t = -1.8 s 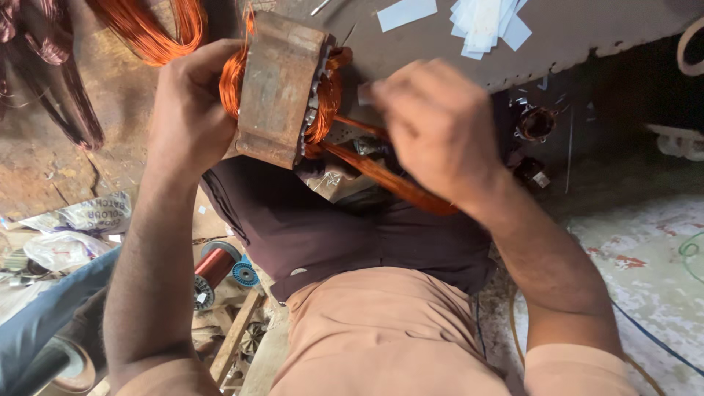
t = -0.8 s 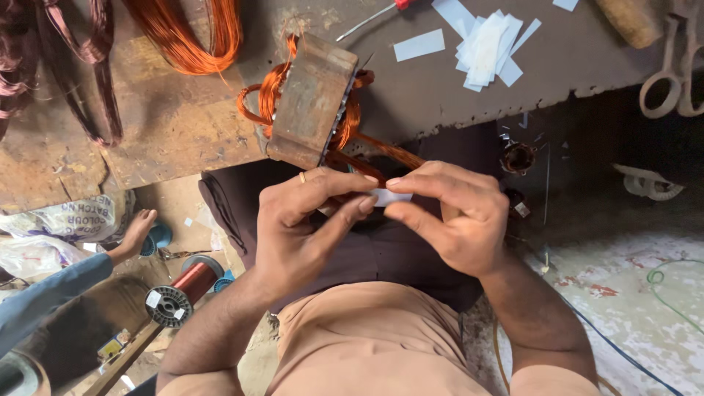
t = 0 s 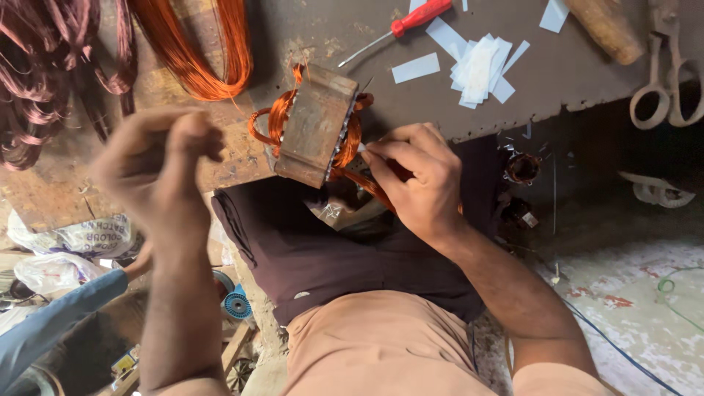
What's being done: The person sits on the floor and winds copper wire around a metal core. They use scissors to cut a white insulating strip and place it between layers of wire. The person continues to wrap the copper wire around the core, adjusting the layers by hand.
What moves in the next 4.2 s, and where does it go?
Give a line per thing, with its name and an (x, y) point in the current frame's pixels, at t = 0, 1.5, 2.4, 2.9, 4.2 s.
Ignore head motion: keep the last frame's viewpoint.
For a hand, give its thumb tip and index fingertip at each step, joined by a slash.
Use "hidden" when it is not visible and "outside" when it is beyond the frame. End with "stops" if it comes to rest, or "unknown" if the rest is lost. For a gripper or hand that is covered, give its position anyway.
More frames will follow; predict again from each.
metal stator core with copper windings: (316, 125) (310, 123) (322, 114) (295, 110) (316, 135)
looped copper wire coil: (372, 185) (372, 185) (403, 186) (415, 177) (434, 164)
left hand: (192, 109)/(199, 113) (290, 121)/(293, 93) (356, 81)/(305, 20) (301, 74)/(248, 43) (248, 67)/(277, 48)
right hand: (370, 152)/(374, 144) (367, 171)/(349, 153) (457, 195)/(447, 194) (513, 227)/(494, 219) (524, 191)/(529, 181)

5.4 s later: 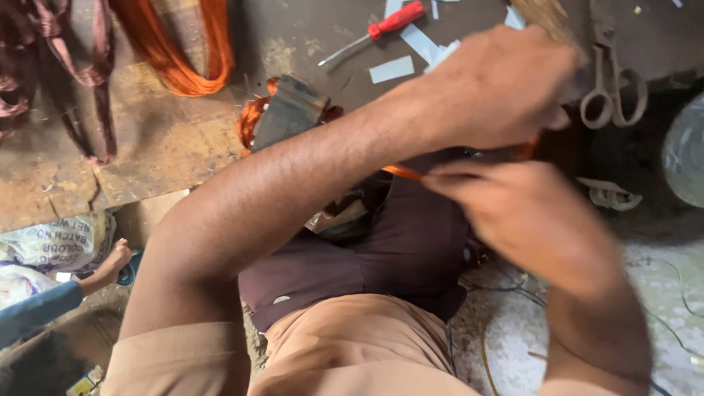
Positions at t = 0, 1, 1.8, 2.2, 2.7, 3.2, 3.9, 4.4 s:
metal stator core with copper windings: (290, 114) (290, 114) (290, 114) (290, 114) (287, 134) (282, 126) (290, 133) (294, 130)
looped copper wire coil: (409, 172) hidden (413, 140) (363, 163) (370, 173) (366, 158) (361, 143) (361, 139)
left hand: (558, 113)/(542, 83) (521, 31)/(523, 27) unknown
right hand: (455, 192)/(424, 177) (448, 157)/(425, 139) (368, 163)/(365, 158) (332, 158)/(330, 154) (335, 165)/(342, 161) (335, 165)/(322, 152) (333, 154)/(332, 149) (326, 153)/(332, 149)

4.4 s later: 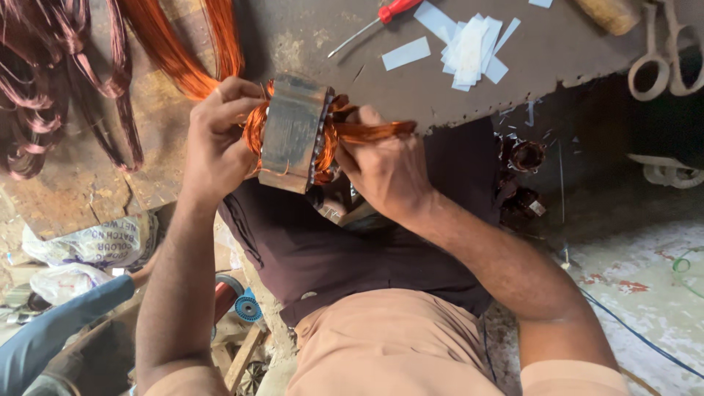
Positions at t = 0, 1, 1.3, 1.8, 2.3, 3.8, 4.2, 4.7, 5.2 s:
metal stator core with copper windings: (293, 133) (296, 137) (297, 136) (301, 137) (296, 129) (298, 125) stops
looped copper wire coil: (372, 130) (366, 121) (366, 118) (367, 119) (365, 126) (374, 101) (361, 128) (369, 148) (358, 165)
left hand: (276, 125)/(277, 105) (275, 112)/(263, 105) (230, 110)/(242, 94) (245, 118)/(248, 95) (261, 117)/(258, 87) (271, 143)/(273, 114) (245, 112)/(243, 74) (252, 133)/(273, 96) (253, 135)/(288, 108)
right hand: (337, 147)/(343, 143) (339, 148)/(346, 143) (344, 145)/(352, 140) (348, 145)/(358, 146) (339, 152)/(348, 151) (307, 174)/(324, 164) (378, 131)/(377, 115) (384, 144)/(394, 119) (368, 138)/(368, 129)

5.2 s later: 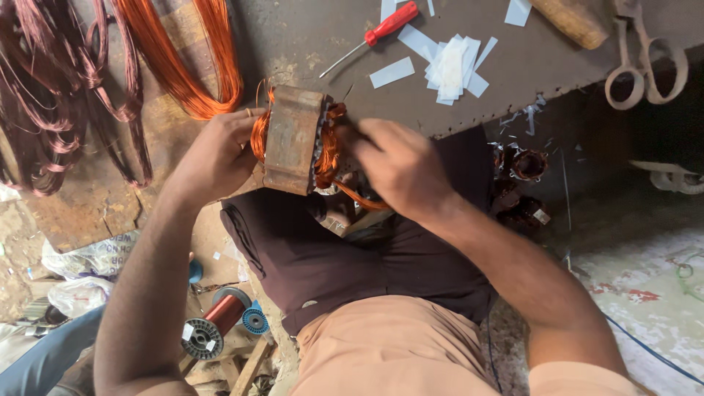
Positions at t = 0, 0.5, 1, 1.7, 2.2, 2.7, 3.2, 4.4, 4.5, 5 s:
metal stator core with copper windings: (293, 140) (293, 138) (290, 145) (292, 147) (288, 147) (282, 149) (289, 147) (296, 138) (299, 135) (282, 128)
looped copper wire coil: (354, 178) (357, 164) (351, 193) (348, 193) (348, 188) (351, 193) (354, 198) (380, 190) stops
left hand: (255, 152)/(287, 126) (268, 149)/(286, 133) (277, 155)/(291, 138) (275, 155)/(289, 131) (264, 146)/(273, 118) (276, 147)/(282, 124) (296, 148)/(298, 112) (282, 140)/(289, 102) (284, 136)/(290, 102) (261, 110)/(256, 72)
right hand: (363, 153)/(362, 144) (373, 155)/(373, 138) (346, 161)/(342, 150) (343, 158)/(344, 153) (342, 156)/(352, 157) (344, 155)/(351, 154) (353, 161)/(355, 157) (402, 160)/(403, 145) (387, 128)/(372, 102) (337, 170)/(303, 155)

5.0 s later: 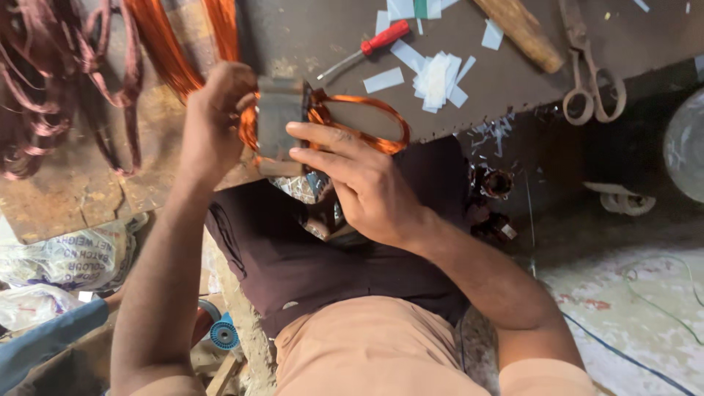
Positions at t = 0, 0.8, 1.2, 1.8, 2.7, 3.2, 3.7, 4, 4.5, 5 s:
metal stator core with copper windings: (282, 125) (283, 134) (287, 141) (288, 143) (291, 150) stops
looped copper wire coil: (366, 121) (367, 130) (371, 145) (373, 136) (354, 158) (343, 132) (338, 135) (338, 134) (335, 129) (333, 128)
left hand: (259, 110)/(259, 74) (291, 115)/(289, 82) (296, 109)/(296, 84) (288, 106)/(290, 84) (302, 127)/(302, 99) (292, 121)/(289, 97) (281, 148)/(260, 89) (257, 158)/(270, 124) (313, 159)/(310, 125) (298, 162)/(305, 135)
right hand: (334, 164)/(304, 147) (419, 143)/(402, 140) (420, 162)/(405, 161) (459, 159)/(442, 144) (367, 195)/(362, 197) (345, 170)/(334, 157) (351, 164)/(343, 159) (348, 168)/(341, 161) (340, 169)/(343, 157) (344, 161)/(338, 144)

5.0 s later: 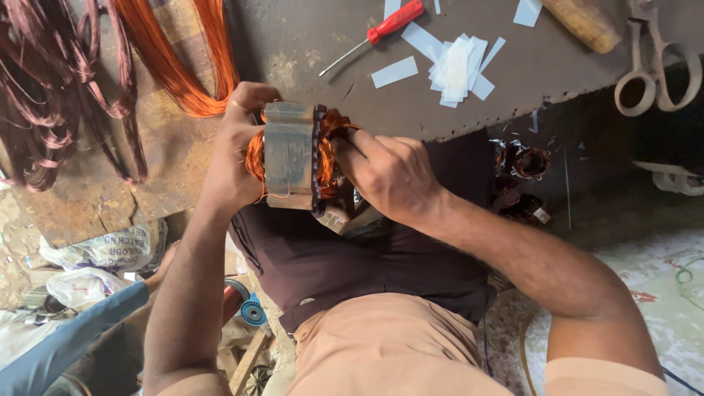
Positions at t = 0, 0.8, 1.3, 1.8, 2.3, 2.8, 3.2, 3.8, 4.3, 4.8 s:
left hand: (299, 163)/(304, 133) (297, 154)/(300, 134) (282, 154)/(288, 132) (279, 153)/(283, 130) (279, 152)/(280, 133) (276, 153)/(279, 133) (287, 145)/(275, 118) (297, 150)/(290, 94) stops
right hand: (347, 160)/(340, 142) (337, 155)/(343, 144) (334, 157)/(337, 145) (337, 156)/(338, 146) (339, 155)/(342, 146) (338, 152)/(342, 144) (355, 151)/(343, 137) (351, 164)/(349, 148) (341, 155)/(355, 151) (351, 171)/(345, 150)

